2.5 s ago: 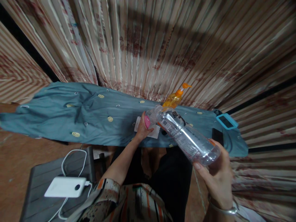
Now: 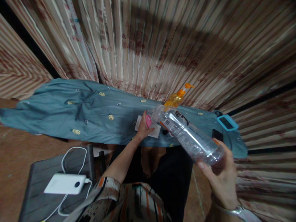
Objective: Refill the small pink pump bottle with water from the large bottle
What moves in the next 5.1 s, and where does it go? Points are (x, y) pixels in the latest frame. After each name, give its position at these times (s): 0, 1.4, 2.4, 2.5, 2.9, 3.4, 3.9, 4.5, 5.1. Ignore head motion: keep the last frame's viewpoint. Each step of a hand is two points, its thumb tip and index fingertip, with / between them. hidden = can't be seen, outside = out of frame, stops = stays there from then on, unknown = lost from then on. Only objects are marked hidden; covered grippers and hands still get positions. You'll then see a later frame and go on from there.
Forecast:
right hand: (194, 158)/(212, 140) (193, 157)/(212, 139) (194, 157)/(213, 138) (194, 157)/(213, 138) (194, 157)/(214, 137) (195, 157)/(215, 137) (196, 155)/(215, 135) stops

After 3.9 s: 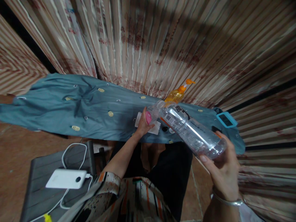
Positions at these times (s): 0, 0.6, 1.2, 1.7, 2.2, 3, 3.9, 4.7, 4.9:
right hand: (195, 151)/(215, 132) (196, 152)/(216, 131) (197, 151)/(217, 131) (196, 151)/(216, 131) (196, 151)/(219, 131) (198, 151)/(218, 133) (200, 153)/(223, 130) stops

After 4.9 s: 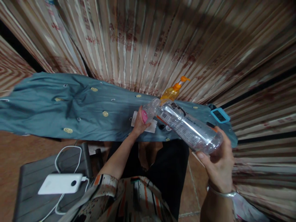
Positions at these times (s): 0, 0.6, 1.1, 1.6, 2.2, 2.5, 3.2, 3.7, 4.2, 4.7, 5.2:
right hand: (192, 148)/(215, 126) (189, 149)/(212, 128) (189, 150)/(212, 129) stops

